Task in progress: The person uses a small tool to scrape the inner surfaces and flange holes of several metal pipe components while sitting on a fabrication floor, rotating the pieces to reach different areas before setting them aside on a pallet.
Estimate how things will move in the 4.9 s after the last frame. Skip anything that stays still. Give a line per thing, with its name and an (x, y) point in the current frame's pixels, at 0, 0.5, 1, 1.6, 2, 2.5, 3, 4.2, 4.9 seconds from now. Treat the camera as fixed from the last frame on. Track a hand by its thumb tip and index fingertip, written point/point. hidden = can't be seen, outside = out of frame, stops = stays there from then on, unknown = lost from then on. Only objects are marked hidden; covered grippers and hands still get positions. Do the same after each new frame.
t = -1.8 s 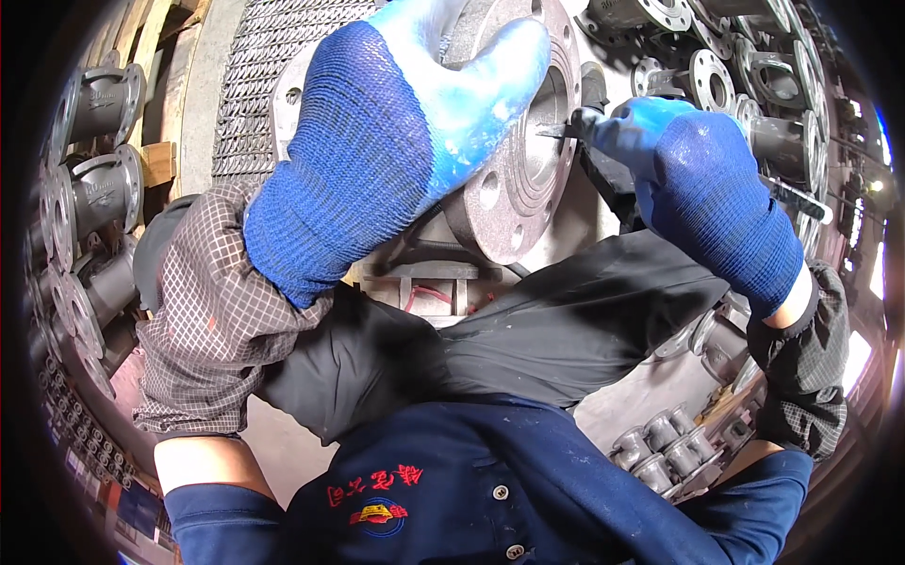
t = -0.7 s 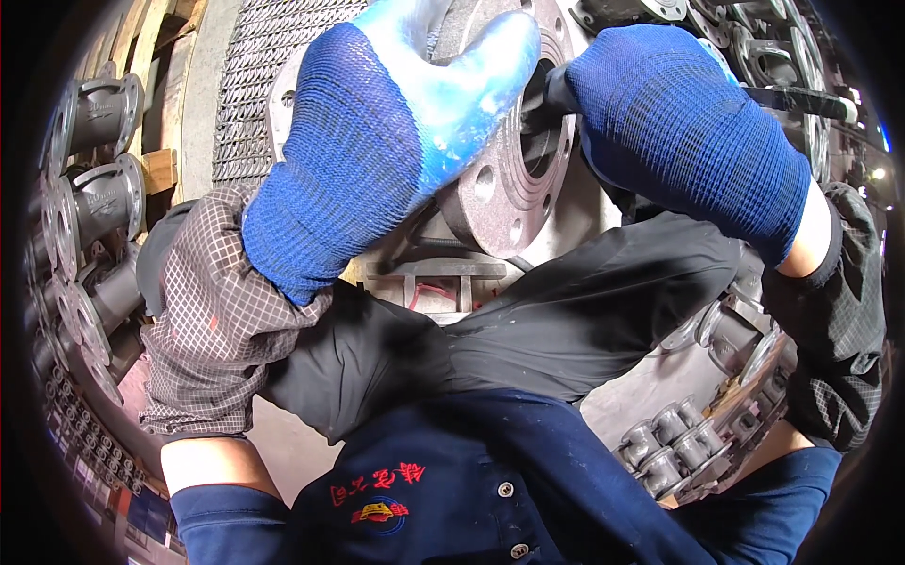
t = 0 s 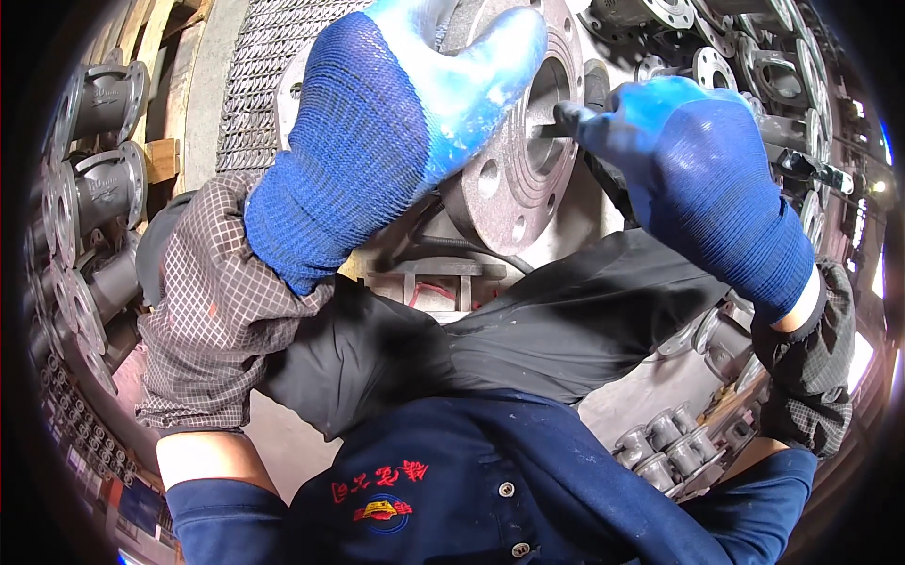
grey flanged metal valve body: (452, 113) (459, 111) (457, 109) (445, 106) (422, 112) (432, 108) (408, 178) (376, 198) (287, 136)
thin dark metal scraper: (693, 141) (696, 134) (701, 130) (718, 148) (714, 137) (677, 58) (578, 33) (521, 97) (289, 46)
left hand: (538, 40)/outside (540, 44)/(497, 11) (538, 41)/(489, 4) (524, 31)/outside (518, 45)/outside (516, 45)/(501, 16) (437, 85)/(448, 47) (418, 309)/(391, 329) (374, 192)/(255, 143)
right hand: (614, 137)/(616, 131) (619, 128)/(630, 129) (634, 118)/(624, 115) (701, 144)/(651, 103) (615, 135)/(632, 128) (721, 104)/(688, 34) (525, 70)/(506, 30) (469, 125)/(476, 63) (264, 89)/(268, 66)

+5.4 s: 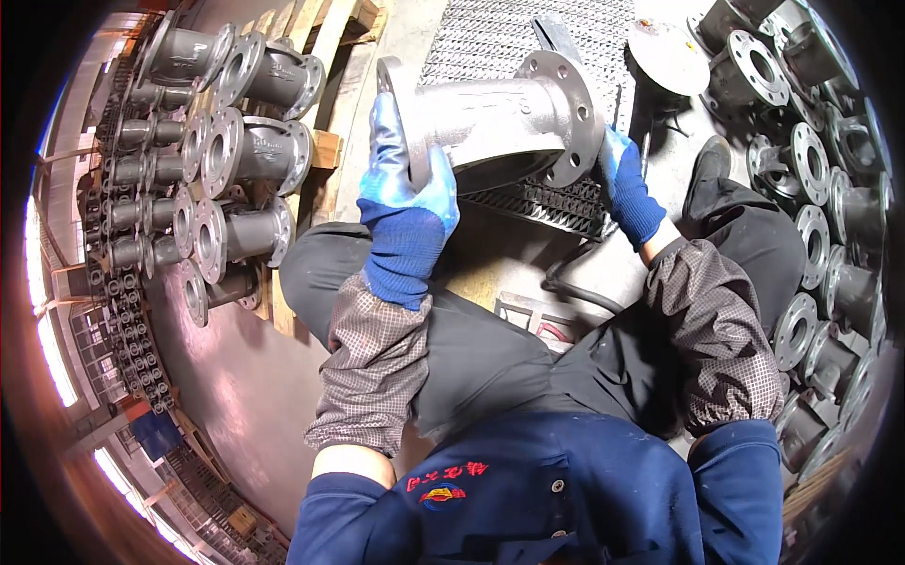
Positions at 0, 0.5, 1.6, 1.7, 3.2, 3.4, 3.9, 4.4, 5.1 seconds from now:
grey flanged metal valve body: (491, 124) (488, 180) (523, 160) (524, 162) (513, 115) (514, 114) (510, 143) (504, 147) (571, 148)
thin dark metal scraper: (568, 186) (594, 243) (638, 168) (639, 169) (637, 142) (636, 140) (635, 150) (625, 137) (658, 234)
left hand: (430, 149)/(386, 97) (412, 163)/(374, 123) (397, 132)/(417, 115) (395, 135)/(413, 113) (471, 185)/(447, 184) (457, 178)/(437, 178) (450, 175)/(423, 191) (450, 188)/(430, 208) (551, 196)/(512, 207)
right hand: (596, 130)/(587, 121) (586, 144)/(576, 140) (620, 99)/(614, 111) (620, 100)/(615, 111) (623, 122)/(614, 118) (619, 119)/(611, 116) (619, 126)/(612, 110) (598, 151)/(609, 137) (669, 209)/(672, 188)

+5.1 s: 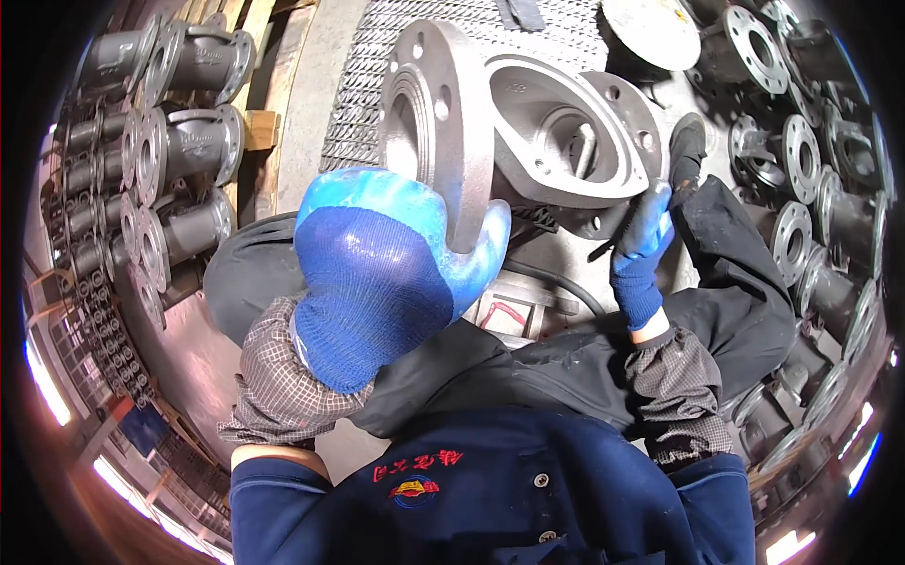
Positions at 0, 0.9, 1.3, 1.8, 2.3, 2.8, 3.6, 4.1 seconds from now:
grey flanged metal valve body: (520, 134) (536, 112) (524, 87) (520, 83) (511, 61) (520, 62) (498, 122) (516, 103)
thin dark metal scraper: (622, 226) (631, 172) (625, 61) (638, 115) (636, 128) (634, 142) (662, 87) (689, 25)
left hand: (484, 213)/(431, 235) (492, 82)/(445, 134) (477, 25)/(419, 81) (475, 8)/(435, 49) (497, 169)/(421, 167) (458, 132)/(421, 130) (529, 185)/(483, 142) (414, 12)/(468, 6)
right hand: (638, 200)/(643, 175) (663, 83)/(629, 93) (610, 46)/(615, 51) (640, 94)/(618, 89) (639, 64)/(612, 79) (646, 78)/(618, 92) (584, 72)/(574, 23) (645, 12)/(619, 1)

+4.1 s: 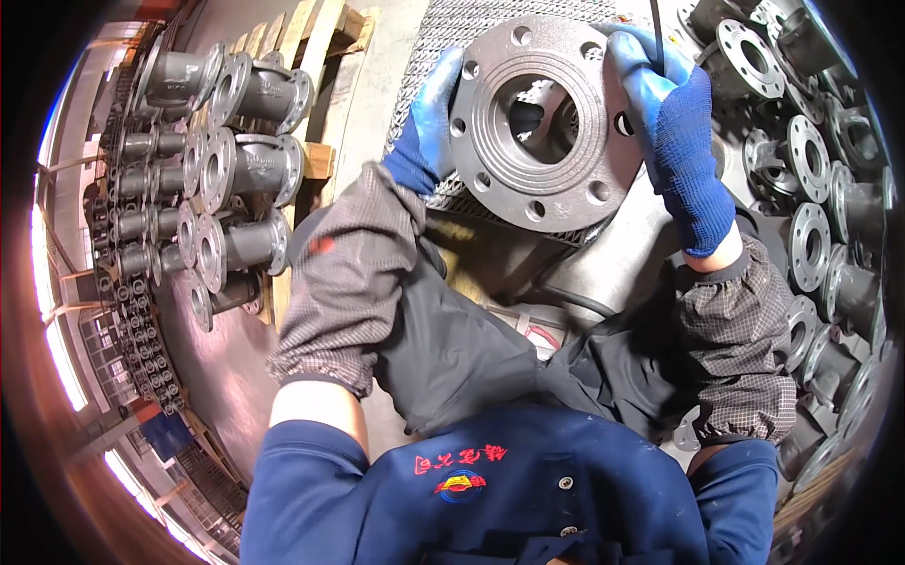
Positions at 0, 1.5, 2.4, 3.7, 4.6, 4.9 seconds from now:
grey flanged metal valve body: (537, 124) (540, 142) (490, 144) (463, 164) (454, 167) (472, 166)
thin dark metal scraper: (658, 42) (667, 186) (637, 184) (579, 265) (586, 258) (588, 273)
left hand: (457, 55)/(497, 51) (483, 147)/(481, 124) (401, 148)/(400, 118) (402, 176)/(372, 108) (394, 186)/(355, 119) (428, 192)/(383, 108)
right hand: (620, 39)/(606, 35) (646, 177)/(640, 162) (617, 174)/(612, 157) (568, 224)/(552, 222) (575, 242)/(555, 202) (575, 262)/(561, 228)

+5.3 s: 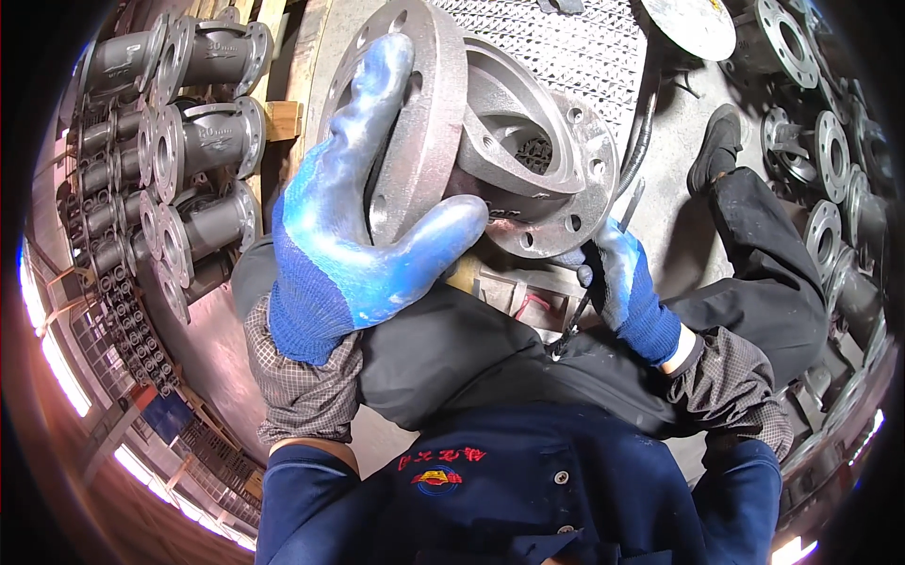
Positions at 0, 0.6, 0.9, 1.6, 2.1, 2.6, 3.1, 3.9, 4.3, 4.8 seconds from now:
grey flanged metal valve body: (481, 141) (487, 137) (470, 125) (420, 118) (454, 99) (465, 57) (402, 161) (460, 100) (462, 155) (449, 141)
thin dark metal scraper: (600, 268) (595, 269) (608, 244) (622, 163) (646, 147) (603, 173) (609, 182) (606, 184) (628, 202) (633, 166)
left hand: (447, 205)/(389, 59) (475, 183)/(439, 47) (423, 100)/(353, 23) (296, 101)/(290, 57) (318, 59)/(334, 10) (362, 69)/(382, 7) (250, 138)/(269, 99) (424, 184)/(354, 55) (409, 173)/(314, 74) (364, 131)/(315, 52)
right hand: (592, 229)/(565, 216) (582, 236)/(564, 203) (606, 176)/(580, 192) (603, 130)/(582, 98) (621, 114)/(589, 115) (573, 120)/(563, 106) (589, 124)/(566, 137) (575, 142)/(578, 133) (601, 168)/(597, 152) (612, 137)/(589, 99)

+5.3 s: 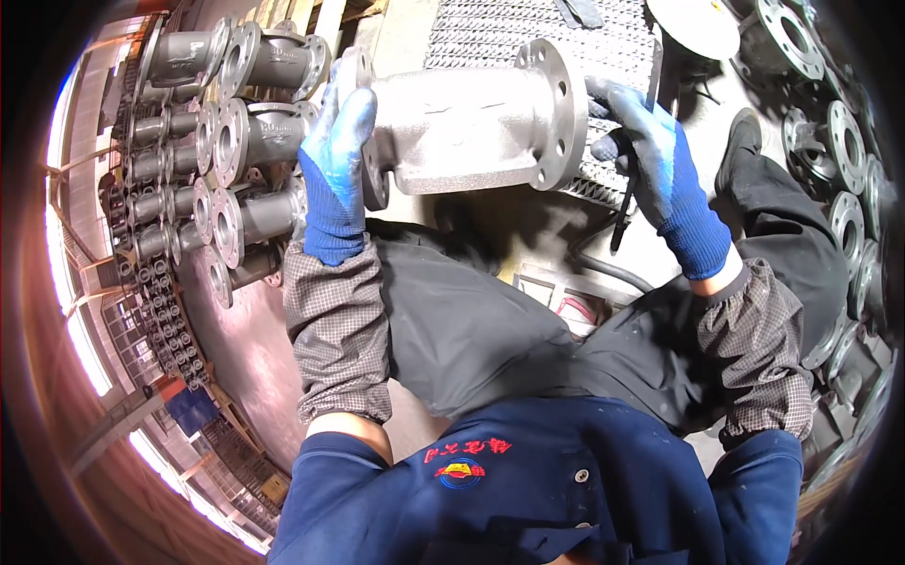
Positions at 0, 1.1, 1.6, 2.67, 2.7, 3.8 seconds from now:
grey flanged metal valve body: (467, 124) (493, 113) (486, 110) (487, 109) (488, 109) (502, 116)
thin dark metal scraper: (639, 148) (631, 106) (610, 138) (616, 141) (616, 141) hidden
left hand: (367, 103)/(370, 74) (415, 105)/(412, 46) (424, 87)/(357, 53) (432, 88)/(375, 62) (432, 88)/(374, 62) (433, 124)/(440, 77)
right hand: (625, 130)/(595, 89) (628, 112)/(613, 71) (597, 136)/(546, 90) (593, 135)/(549, 88) (595, 134)/(551, 88) outside

